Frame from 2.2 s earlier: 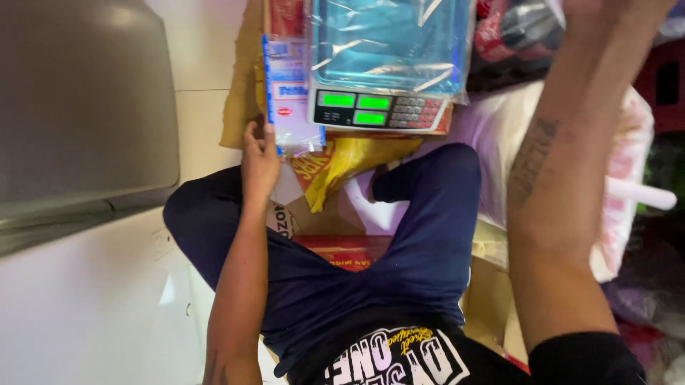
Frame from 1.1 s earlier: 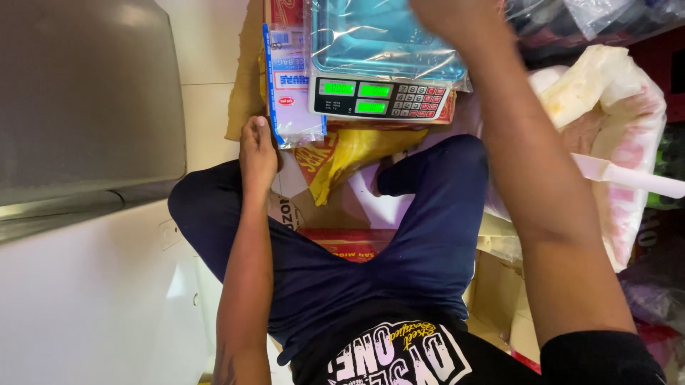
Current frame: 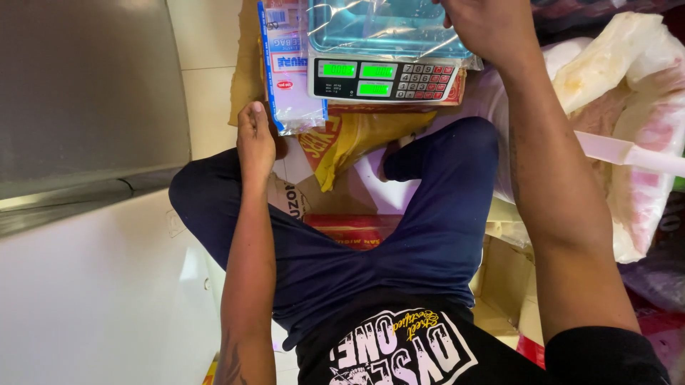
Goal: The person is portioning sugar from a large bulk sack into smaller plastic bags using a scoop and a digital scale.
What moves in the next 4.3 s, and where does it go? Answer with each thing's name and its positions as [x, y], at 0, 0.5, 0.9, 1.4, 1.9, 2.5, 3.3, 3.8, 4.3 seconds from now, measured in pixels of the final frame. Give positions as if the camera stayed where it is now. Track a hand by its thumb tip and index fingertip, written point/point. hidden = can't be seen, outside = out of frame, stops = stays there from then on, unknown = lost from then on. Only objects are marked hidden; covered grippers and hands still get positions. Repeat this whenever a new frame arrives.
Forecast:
small clear plastic bag: hidden hidden hidden [355, 181] [353, 200] [343, 181] [341, 178] [361, 174] [353, 181]
large clear plastic sheet: [387, 27] [391, 23] [394, 20] [404, 24] [404, 24] [391, 22] [393, 28] [410, 6] [410, 6]
left hand: [257, 103]/[257, 105] [257, 104]/[259, 105] [257, 110]/[256, 111] [322, 189]/[311, 155] [347, 201]/[346, 190] [334, 192]/[338, 188] [334, 191]/[339, 187] [341, 192]/[343, 188] [342, 194]/[344, 190]

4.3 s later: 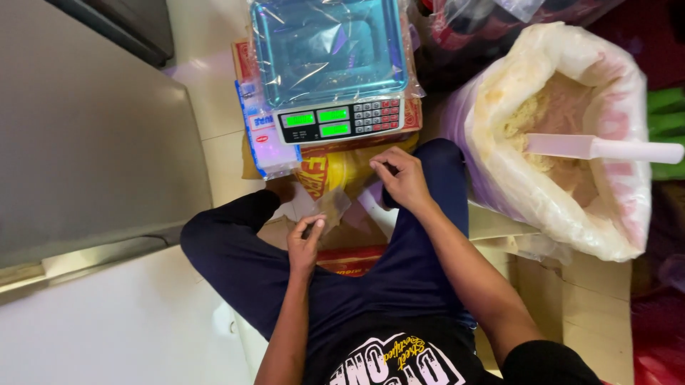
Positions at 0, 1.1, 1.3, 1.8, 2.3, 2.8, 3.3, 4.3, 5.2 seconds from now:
small clear plastic bag: [332, 207] [329, 207] [328, 204] [326, 202] [325, 201] [331, 202] [327, 193] [203, 102] [209, 96]
large clear plastic sheet: [330, 49] [330, 49] [322, 58] [320, 50] [314, 58] [327, 59] [327, 59] [319, 42] [318, 35]
left hand: [322, 221]/[325, 217] [327, 220]/[327, 219] [324, 220]/[325, 218] [323, 218]/[325, 215] [321, 218]/[324, 216] [321, 220]/[323, 217] [320, 209]/[320, 204] [206, 121]/[209, 120] [207, 117]/[208, 116]
right hand: [371, 164]/[370, 164] [360, 106]/[359, 102] [338, 88]/[332, 81] [335, 79]/[337, 79] [355, 63]/[354, 60] [413, 84]/[410, 78] [591, 139]/[589, 120] [392, 31]/[408, 32] [352, 48]/[350, 27]

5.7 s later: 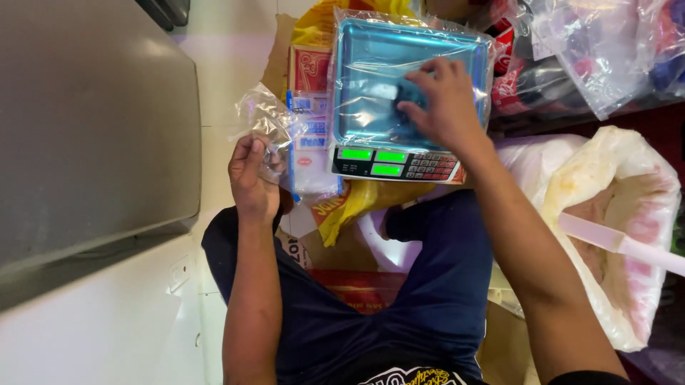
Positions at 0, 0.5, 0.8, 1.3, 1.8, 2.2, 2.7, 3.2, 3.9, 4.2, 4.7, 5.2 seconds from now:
small clear plastic bag: [268, 121] [266, 122] [264, 124] [264, 130] [257, 132] [263, 128] [266, 128] [266, 126] [266, 127] [266, 131] [267, 133] [261, 137]
large clear plastic sheet: [411, 81] [413, 83] [416, 82] [420, 89] [406, 98] [415, 88] [414, 92] [416, 94] [413, 94] [413, 101] stops
right hand: [404, 100]/[409, 80] [414, 84]/[415, 81] [420, 79]/[421, 74] [486, 76]/[496, 84] [445, 91]/[456, 78] [420, 97]/[417, 85] [447, 91]/[441, 65] [447, 108]/[442, 82] [428, 114]/[422, 84] [449, 118]/[445, 91] [373, 248]/[368, 244] [367, 253]/[369, 248]

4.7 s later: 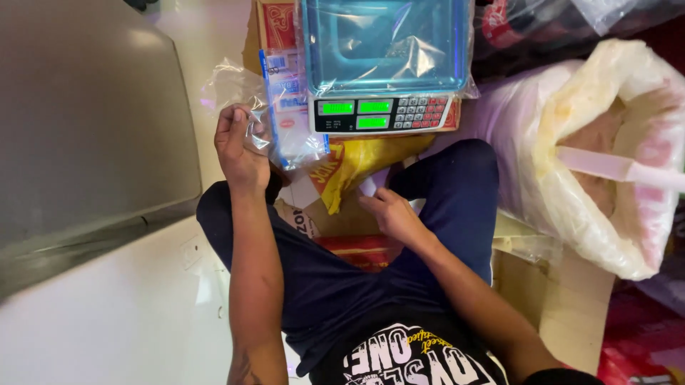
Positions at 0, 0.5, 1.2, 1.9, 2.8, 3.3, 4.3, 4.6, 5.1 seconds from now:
large clear plastic sheet: [387, 45] [387, 45] [387, 45] [386, 29] [385, 26] [388, 25] [387, 31] stops
right hand: [368, 209]/[363, 205] [364, 215]/[365, 211] [374, 199]/[371, 192] [375, 40]/[372, 38] [403, 10]/[399, 2] [386, 44]/[384, 34] [386, 69]/[383, 38] [365, 59]/[362, 22] [405, 48]/[399, 16]

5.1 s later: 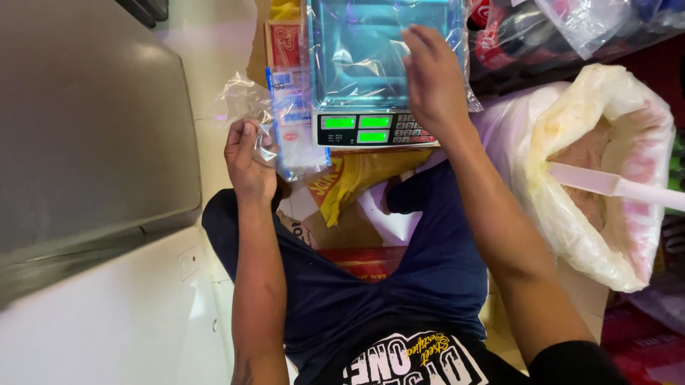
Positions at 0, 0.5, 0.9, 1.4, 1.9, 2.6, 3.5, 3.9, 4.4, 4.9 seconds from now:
small clear plastic bag: [248, 107] [254, 121] [255, 120] [255, 121] [220, 173] [281, 210] [297, 203] outside outside outside
large clear plastic sheet: [390, 51] [390, 51] [390, 51] [390, 51] [390, 51] [390, 51] [390, 51] [390, 51] [369, 39] [363, 49]
left hand: [249, 130]/[251, 127] [253, 123]/[256, 123] [254, 123]/[258, 124] [252, 123]/[257, 123] [203, 188]/[213, 196] [280, 228]/[286, 227] [292, 245]/[295, 230] [329, 52]/[332, 43] outside outside
right hand: [404, 68]/[399, 40] [364, 204]/[367, 202] [362, 206]/[369, 207] [363, 209]/[366, 207] [393, 193]/[402, 185] [620, 217]/[630, 186] [580, 259]/[583, 253] [502, 183]/[504, 168] [410, 88]/[419, 51] [394, 77]/[398, 46]

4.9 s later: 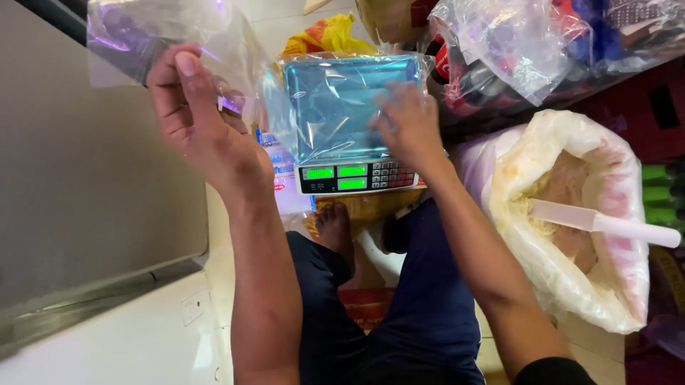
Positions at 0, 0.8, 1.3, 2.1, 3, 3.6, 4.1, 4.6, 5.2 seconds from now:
small clear plastic bag: [171, 45] [177, 59] [248, 100] [358, 107] [462, 77] [412, 92] [398, 109] [401, 104] [400, 135]
large clear plastic sheet: [348, 107] [357, 107] [373, 100] stops
left hand: [186, 67]/[197, 60] [194, 81]/[202, 69] [217, 88]/[226, 84] [313, 103]/[310, 92] [417, 79]/[418, 60] [362, 74]/[359, 44] [347, 85]/[347, 67] [341, 89]/[341, 68] [377, 90]/[360, 89]
right hand: [368, 134]/[369, 108] [361, 137]/[342, 126] [417, 129]/[423, 121] [391, 222]/[406, 232] [591, 241]/[598, 234] [473, 171]/[471, 166] [468, 173]/[465, 176] [472, 173]/[469, 176] [467, 179]/[489, 152]

